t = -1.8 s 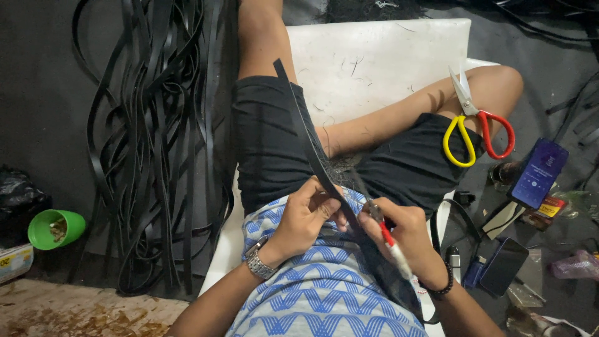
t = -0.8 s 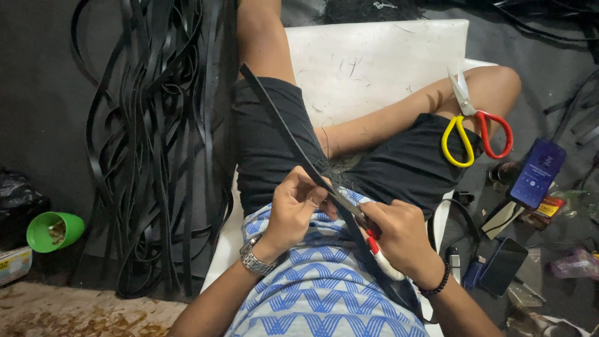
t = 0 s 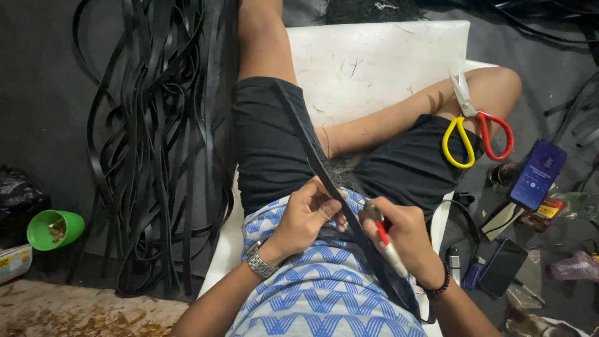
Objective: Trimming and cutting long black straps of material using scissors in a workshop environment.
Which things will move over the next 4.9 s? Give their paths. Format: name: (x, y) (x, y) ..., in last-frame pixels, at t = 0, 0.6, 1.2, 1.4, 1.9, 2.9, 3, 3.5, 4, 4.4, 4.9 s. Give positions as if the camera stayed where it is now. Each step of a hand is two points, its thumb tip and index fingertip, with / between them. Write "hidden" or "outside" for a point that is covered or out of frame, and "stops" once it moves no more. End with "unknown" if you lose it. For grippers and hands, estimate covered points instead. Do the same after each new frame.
red and white handled scissors: (381, 228) (389, 228) (367, 230) (365, 229) (383, 224) (365, 231) (367, 231) (375, 231) (389, 225) (366, 228) (376, 230)
long black strap: (343, 206) (337, 210) (341, 208) (346, 215) (356, 225) (353, 230) (353, 230) (360, 239) (364, 242) (363, 250) (369, 249)
left hand: (341, 204)/(340, 199) (297, 165)/(302, 164) (323, 190)/(324, 185) (333, 199)/(333, 194) (338, 202)/(339, 199) (324, 193)/(325, 189) (325, 193)/(325, 190) (339, 206)/(338, 206) (308, 177)/(309, 176) (331, 195)/(332, 189) (330, 194)/(336, 193)
right hand: (365, 217)/(366, 220) (374, 218)/(373, 220) (357, 225)/(365, 222) (363, 217)/(361, 215) (361, 215)/(362, 219) (352, 228)/(364, 228) (356, 227)/(368, 226) (362, 222)/(362, 224) (362, 220)/(367, 230) (353, 219)/(359, 213) (362, 219)/(368, 214)

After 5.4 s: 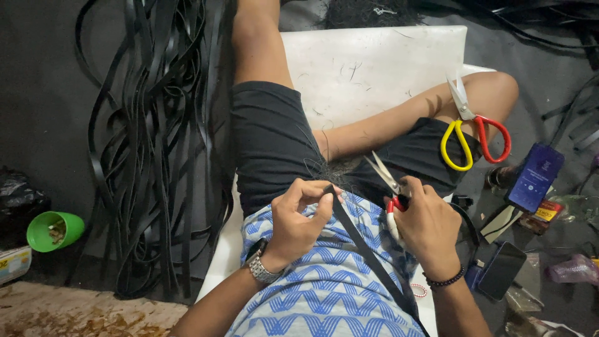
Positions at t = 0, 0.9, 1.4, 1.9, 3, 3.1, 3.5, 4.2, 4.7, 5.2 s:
red and white handled scissors: (396, 194) (385, 247) (378, 250) (374, 246) (372, 244) (372, 244) (378, 236) (383, 219) (371, 242) (372, 241)
long black strap: (370, 256) (353, 270) (348, 267) (346, 265) (345, 266) (345, 266) (347, 268) (355, 271) (348, 265) (348, 266)
left hand: (332, 194)/(327, 198) (335, 203)/(343, 206) (329, 205)/(338, 202) (330, 200)/(336, 202) (332, 204)/(338, 203) (332, 204)/(338, 202) (329, 200)/(338, 204) (327, 195)/(340, 200) stops
right hand: (392, 207)/(404, 181) (366, 250)/(372, 232) (357, 249)/(364, 233) (355, 245)/(359, 233) (356, 239)/(359, 235) (356, 240)/(359, 234) (364, 229)/(365, 230) (367, 229)/(375, 203) (353, 243)/(360, 223) (354, 238)/(374, 241)

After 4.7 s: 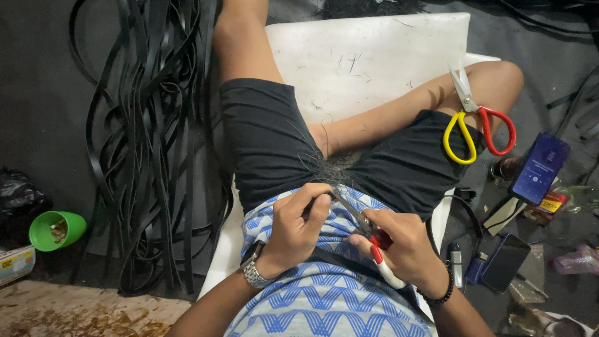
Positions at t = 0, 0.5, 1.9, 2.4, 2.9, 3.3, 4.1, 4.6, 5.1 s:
red and white handled scissors: (371, 238) (371, 238) (406, 188) (406, 188) (406, 188) (406, 188) (406, 197) (400, 185) (375, 159)
yellow and red handled scissors: (474, 117) (474, 117) (474, 117) (474, 117) (474, 117) (477, 117) (546, 174) (533, 175) (451, 141)
long black strap: (346, 262) (347, 263) (270, 188) (316, 208) hidden hidden hidden hidden hidden
left hand: (325, 199)/(334, 195) (327, 199)/(336, 195) (52, 87)/(39, 84) (9, 130)/(20, 129) outside (333, 137)/(335, 134) (395, 164)/(387, 176) (387, 150)/(378, 161) (360, 123)/(367, 128)
right hand: (352, 239)/(359, 219) (353, 235)/(373, 237) (430, 252)/(429, 271) unknown

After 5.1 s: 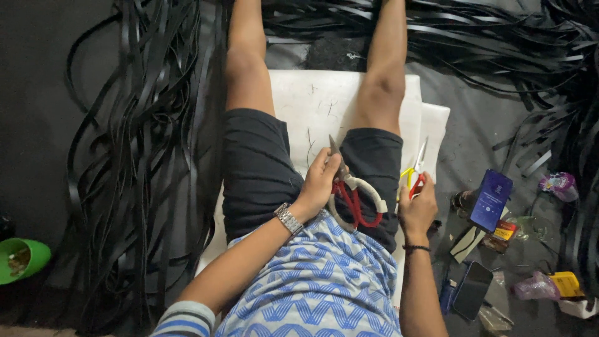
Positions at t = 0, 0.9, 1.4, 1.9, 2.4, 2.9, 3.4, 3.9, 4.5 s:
red and white handled scissors: (350, 186) (342, 176) (343, 176) (355, 179) (339, 174) (339, 172) (360, 192) (342, 180) (390, 179)
yellow and red handled scissors: (415, 174) (407, 179) (406, 179) (407, 178) (405, 179) (397, 178) stops
long black strap: hidden hidden hidden hidden hidden hidden hidden (185, 152) (260, 155)
left hand: (337, 154)/(343, 160) (325, 144)/(330, 151) (326, 144)/(332, 150) (340, 143)/(345, 153) (325, 143)/(333, 148) (329, 150)/(335, 146) (260, 156)/(265, 148) (185, 192)/(179, 198) (278, 184)/(282, 169)
right hand: (405, 188)/(426, 172) (395, 194)/(403, 188) (396, 194)/(403, 189) (395, 193)/(403, 188) (397, 198)/(406, 190) (347, 198)/(360, 177) (356, 197)/(379, 169) (349, 187)/(367, 167) (390, 186)/(405, 172)

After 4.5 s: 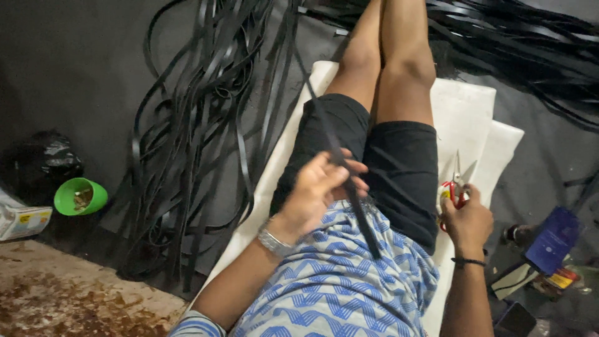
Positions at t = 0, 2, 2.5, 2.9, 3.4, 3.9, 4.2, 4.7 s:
red and white handled scissors: (456, 190) (489, 194) (489, 194) (489, 194) (489, 194) (489, 194) (489, 194) (464, 190)
long black strap: (329, 139) (413, 196) (379, 186) (396, 192) (376, 162) (345, 93) (340, 100) (327, 106)
left hand: (344, 171)/(348, 157) (247, 105)/(252, 101) (223, 102)/(229, 104) (251, 102)/(259, 103) (308, 101)/(325, 93) (363, 131)/(364, 123) (369, 169)/(349, 138) (355, 196)/(355, 178)

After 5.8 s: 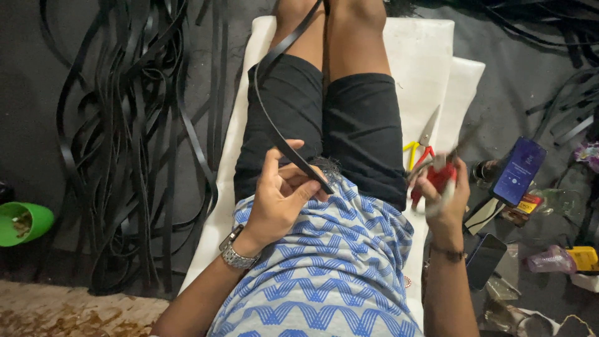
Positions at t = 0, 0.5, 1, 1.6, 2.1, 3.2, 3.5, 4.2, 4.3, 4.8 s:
red and white handled scissors: (444, 173) (358, 226) (366, 224) (370, 226) (373, 224) (376, 235) (372, 235) (374, 232) (377, 232) (388, 232)
long black strap: (258, 80) (268, 85) (273, 86) (280, 85) (287, 84) (299, 90) (299, 92) (311, 93) stops
left hand: (318, 185)/(304, 144) (323, 196)/(309, 161) (327, 197)/(312, 163) (333, 203)/(320, 168) (336, 206)/(324, 170) (325, 192)/(312, 182) (327, 196)/(315, 181) (336, 205)/(328, 186) (337, 205)/(328, 187) (318, 173)/(314, 166)
right hand: (415, 180)/(433, 157) (339, 243)/(352, 208) (341, 240)/(355, 218) (344, 244)/(356, 215) (345, 236)/(358, 222) (354, 236)/(357, 222) (346, 241)/(354, 227) (358, 229)/(362, 229) (361, 228)/(370, 234) (352, 231)/(359, 233)

